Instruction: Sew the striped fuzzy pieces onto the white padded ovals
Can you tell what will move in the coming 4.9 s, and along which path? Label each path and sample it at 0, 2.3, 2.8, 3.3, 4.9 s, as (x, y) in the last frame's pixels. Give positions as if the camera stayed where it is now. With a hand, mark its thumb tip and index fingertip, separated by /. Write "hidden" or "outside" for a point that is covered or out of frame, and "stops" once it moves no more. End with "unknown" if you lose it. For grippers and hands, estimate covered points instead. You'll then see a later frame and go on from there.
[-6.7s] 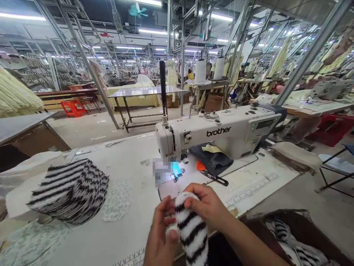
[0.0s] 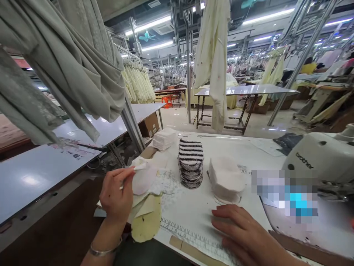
pale floral fabric oval: (138, 168) (166, 176) stops
left hand: (132, 174)/(135, 171) (161, 182)/(150, 167) (159, 182)/(151, 168) (156, 176)/(151, 165) (189, 161)/(191, 158)

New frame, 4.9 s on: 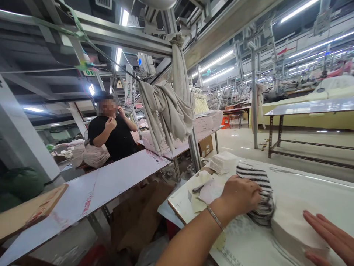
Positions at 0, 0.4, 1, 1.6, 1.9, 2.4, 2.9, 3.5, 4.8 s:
white padded oval: hidden hidden (313, 222) outside hidden hidden hidden hidden hidden
striped fuzzy oval piece: (254, 180) (257, 179) (262, 178) (261, 177) (288, 184) outside outside hidden outside
left hand: (258, 192)/(261, 191) (263, 192)/(259, 189) (269, 190)/(267, 190) (261, 183)/(256, 183) (288, 182)/(276, 176) outside outside outside outside

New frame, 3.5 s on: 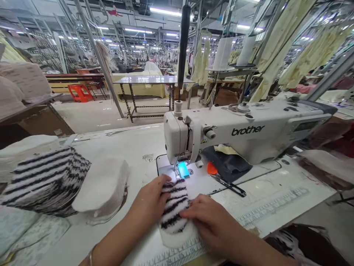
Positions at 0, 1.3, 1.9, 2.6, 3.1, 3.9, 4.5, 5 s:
striped fuzzy oval piece: (175, 205) (169, 207) (170, 210) (176, 213) (172, 209) (171, 207) (176, 199) (176, 198)
left hand: (167, 192)/(172, 182) (160, 183)/(161, 187) (161, 183)/(164, 188) (174, 195)/(177, 191) (170, 182)/(169, 184) (171, 179)/(172, 183) (178, 183)/(181, 176) (177, 181)/(181, 176)
right hand: (196, 216)/(181, 217) (192, 216)/(183, 225) (190, 226)/(183, 230) (190, 229)/(186, 225) (190, 217)/(189, 220) (189, 218)/(190, 223) (189, 206)/(188, 210) (188, 204)/(186, 208)

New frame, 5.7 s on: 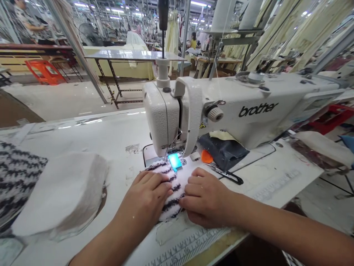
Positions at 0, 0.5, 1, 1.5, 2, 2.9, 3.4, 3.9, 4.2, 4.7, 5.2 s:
striped fuzzy oval piece: (168, 189) (167, 190) (160, 177) (161, 171) (159, 170) (157, 168) (156, 179) (156, 174) (161, 174) stops
left hand: (170, 188)/(175, 189) (171, 189)/(175, 186) (168, 184)/(173, 182) (166, 177)/(171, 179) (164, 171)/(167, 172) (147, 167)/(152, 168) (141, 178)/(145, 185) (143, 172)/(145, 177) (167, 179)/(174, 178) (161, 176)/(174, 174) (161, 174)/(165, 178)
right hand: (186, 204)/(184, 205) (185, 207)/(182, 208) (178, 196)/(180, 198) (174, 185)/(176, 189) (176, 180)/(172, 179) (171, 184)/(169, 183) (173, 188)/(171, 186) (172, 189)/(175, 189) (172, 192)/(178, 192) (172, 188)/(177, 188) (173, 178)/(175, 181)

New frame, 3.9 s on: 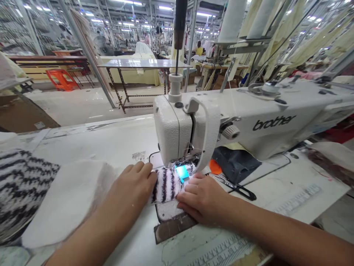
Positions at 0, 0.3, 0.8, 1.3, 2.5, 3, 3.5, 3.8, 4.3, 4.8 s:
striped fuzzy oval piece: (163, 185) (169, 185) (168, 185) (168, 182) (173, 202) (172, 195) (168, 190) (168, 189) (168, 186) (165, 174)
left hand: (150, 183)/(152, 188) (175, 191)/(181, 190) (168, 187)/(181, 185) (168, 185)/(173, 190) (172, 198)/(177, 189) (177, 212)/(181, 190) (174, 206)/(179, 209) (178, 206)/(179, 207) (177, 201)/(179, 203) (176, 193)/(179, 185)
right hand: (179, 203)/(183, 202) (179, 206)/(186, 205) (179, 202)/(184, 201) (180, 190)/(182, 193) (190, 180)/(191, 180) (196, 200)/(200, 203) (187, 212)/(190, 215) (188, 206)/(192, 211) (185, 210)/(189, 215) (183, 201)/(185, 204)

